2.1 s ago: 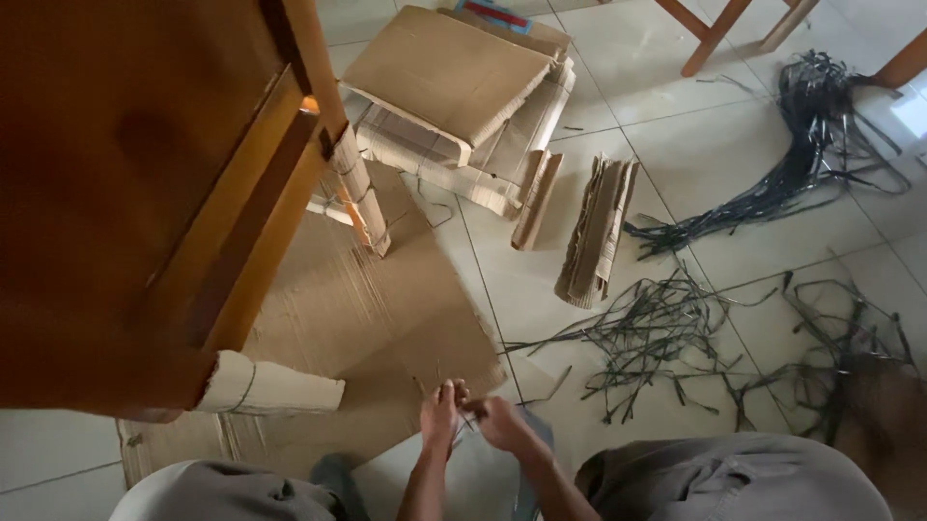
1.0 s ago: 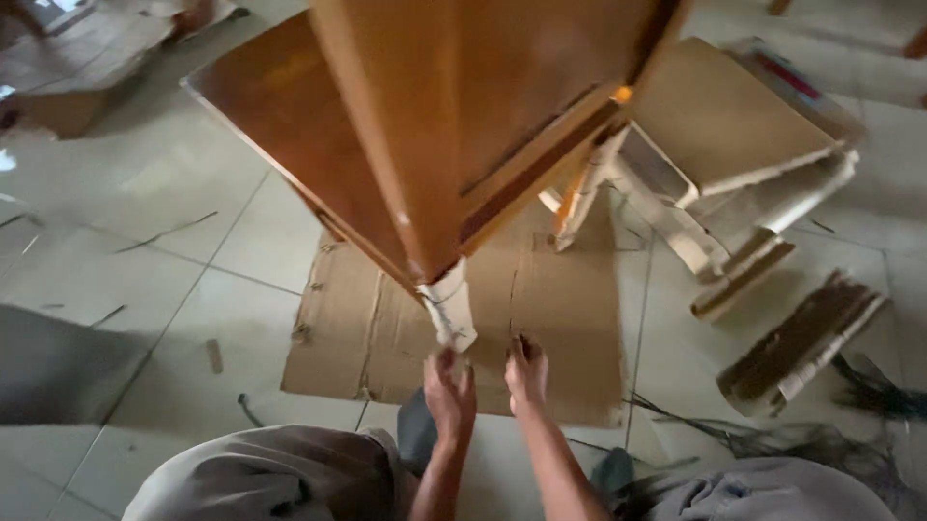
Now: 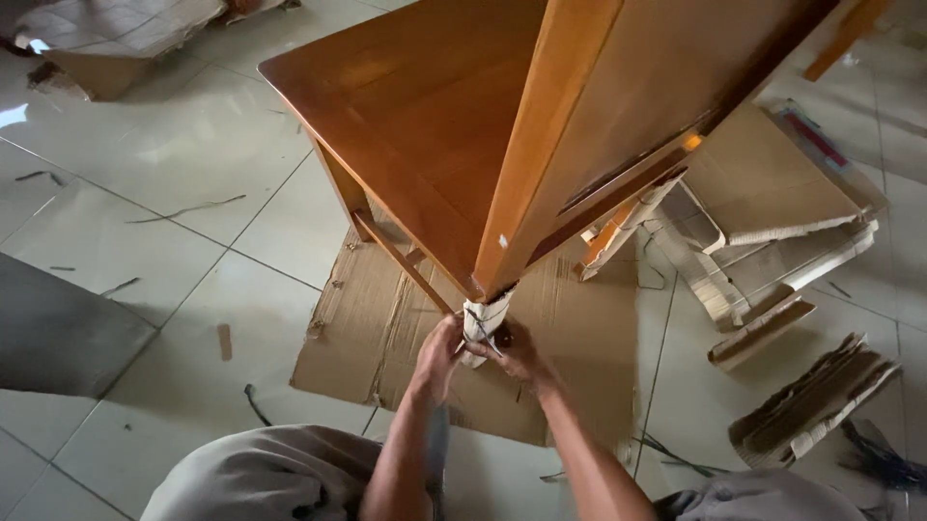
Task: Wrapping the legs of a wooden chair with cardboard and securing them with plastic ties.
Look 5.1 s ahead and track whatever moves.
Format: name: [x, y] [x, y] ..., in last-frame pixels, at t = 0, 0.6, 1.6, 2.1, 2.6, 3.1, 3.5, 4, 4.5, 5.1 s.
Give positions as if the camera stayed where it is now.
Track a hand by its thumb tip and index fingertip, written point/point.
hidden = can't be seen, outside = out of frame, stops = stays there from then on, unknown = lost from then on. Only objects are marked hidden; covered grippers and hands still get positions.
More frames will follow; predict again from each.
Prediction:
left hand: [453, 323]/[460, 313] [456, 326]/[459, 322] [468, 357]/[471, 355] [470, 361]/[473, 362] [466, 375]/[470, 363] [467, 360]/[467, 357] [469, 355]/[473, 362] [467, 354]/[470, 361] [465, 358]/[462, 365] [467, 348]/[471, 351]
right hand: [461, 347]/[479, 322] [457, 339]/[485, 321] [465, 370]/[468, 368] [478, 355]/[481, 353] [473, 350]/[475, 350] [474, 358]/[475, 360] [474, 370]/[474, 372] [479, 362]/[480, 361] [477, 360]/[478, 360] [476, 355]/[480, 356]

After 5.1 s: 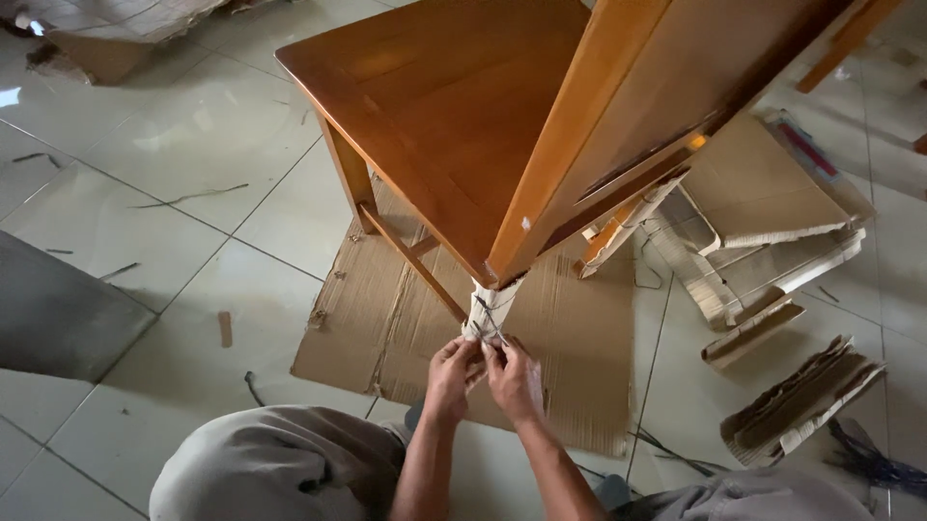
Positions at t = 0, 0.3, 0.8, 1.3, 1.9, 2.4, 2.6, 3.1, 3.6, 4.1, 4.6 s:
left hand: [474, 340]/[478, 343] [473, 346]/[473, 345] [467, 349]/[470, 343] [471, 347]/[474, 346] [460, 347]/[464, 345] [452, 323]/[450, 324] [455, 319]/[452, 321] [451, 317]/[448, 318] [463, 338]/[468, 340] [471, 338]/[474, 333] [477, 340]/[482, 339]
right hand: [484, 347]/[487, 349] [485, 348]/[483, 343] [484, 355]/[480, 347] [487, 358]/[481, 346] [482, 355]/[483, 348] [498, 341]/[502, 341] [498, 341]/[502, 340] [498, 341]/[505, 334] [487, 344]/[481, 337] [481, 346]/[478, 337] [487, 345]/[486, 339]

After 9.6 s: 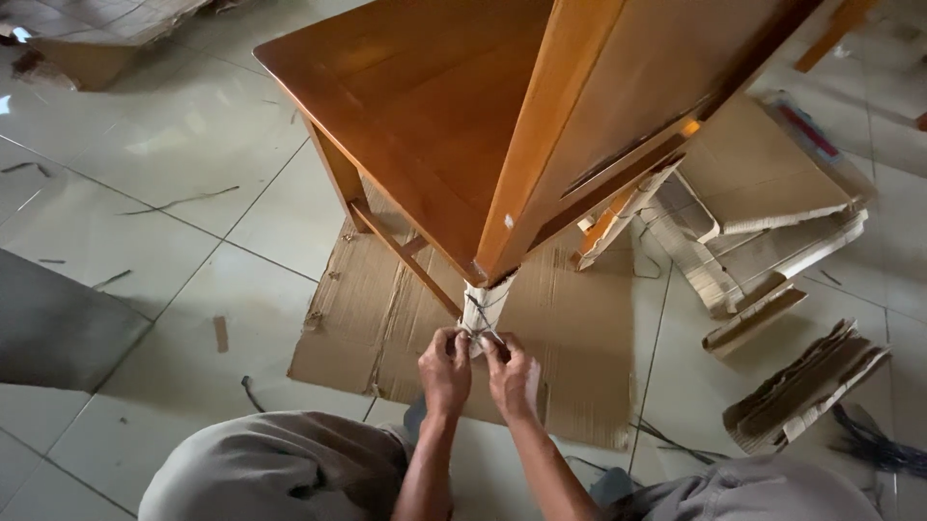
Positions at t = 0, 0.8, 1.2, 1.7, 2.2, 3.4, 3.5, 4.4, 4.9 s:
black plastic tie strip: hidden hidden hidden hidden hidden [646, 511] [649, 508] [666, 518] [647, 504]
left hand: [463, 338]/[464, 336] [459, 333]/[459, 328] [459, 331]/[456, 325] [466, 335]/[463, 329] [499, 357]/[497, 353] [651, 510]/[645, 519] [641, 504]/[635, 516] [680, 513]/outside [646, 482]/[653, 494]
right hand: [484, 341]/[485, 345] [489, 375]/[487, 375] [482, 382]/[483, 386] [491, 382]/[494, 391] [519, 393]/[520, 404] outside outside outside outside/[643, 519]

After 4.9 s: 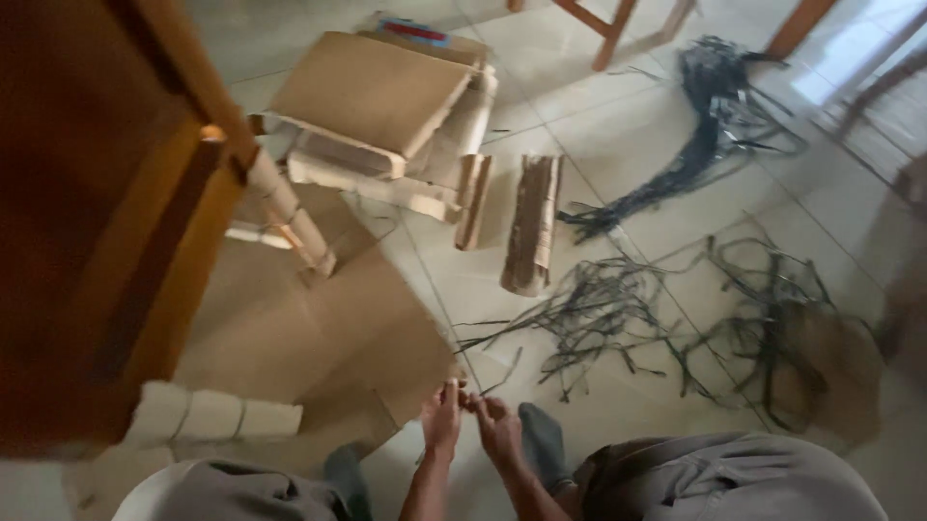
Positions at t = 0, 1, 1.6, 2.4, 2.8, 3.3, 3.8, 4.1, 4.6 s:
black plastic tie strip: [465, 397] [330, 474] [249, 392] [256, 449] [251, 451] [259, 457] [262, 466] [263, 468] [268, 470]
left hand: [453, 383]/[466, 384] [329, 479]/[321, 466] [214, 452]/[207, 438] [240, 447]/[236, 428] [229, 473]/[231, 471] [257, 466]/[265, 458] [262, 472]/[271, 465] [266, 474]/[270, 463] [275, 475]/[280, 472]
right hand: [477, 402]/[473, 408] [311, 433]/[311, 425] [268, 385]/[276, 380] [265, 405]/[262, 397] [279, 398]/[279, 410] [284, 457]/[289, 453] [288, 483]/[280, 480] [278, 478]/[269, 471] [267, 464]/[277, 459]

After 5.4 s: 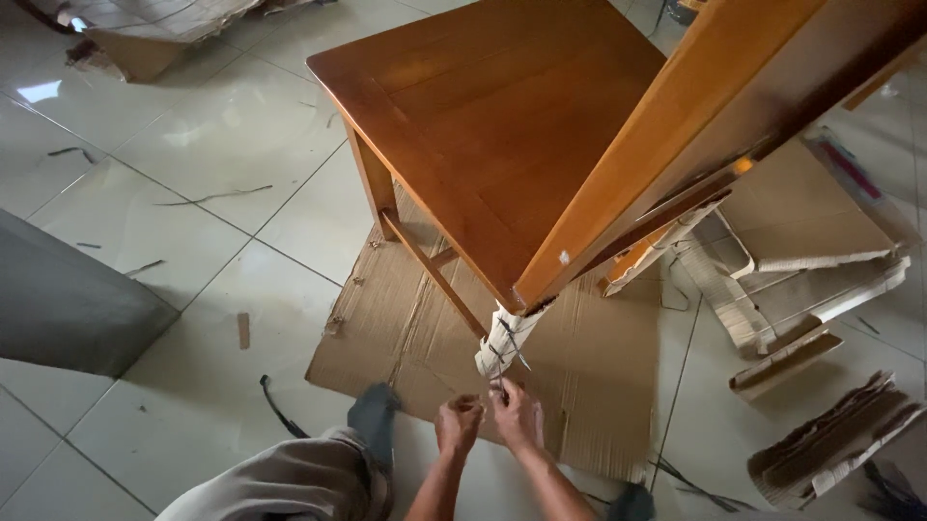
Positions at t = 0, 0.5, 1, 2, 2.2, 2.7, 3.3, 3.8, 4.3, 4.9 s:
black plastic tie strip: [487, 395] [486, 392] [488, 383] [490, 389] [489, 381] [491, 375] [492, 383] [487, 397] [493, 395] [481, 386]
left hand: [480, 408]/[477, 400] [478, 400]/[479, 396] [478, 379]/[490, 386] [479, 396]/[478, 391] [470, 385]/[468, 383] [461, 364]/[460, 367] [472, 373]/[471, 373] [489, 399]/[491, 400] [490, 410]/[492, 412] [471, 390]/[474, 403]
right hand: [494, 394]/[494, 386] [499, 399]/[488, 390] [494, 391]/[495, 392] [494, 395]/[494, 385] [505, 388]/[507, 381] [519, 394]/[516, 386] [514, 409]/[509, 401] [499, 425]/[495, 426] [493, 391]/[497, 390] [491, 392]/[488, 385]

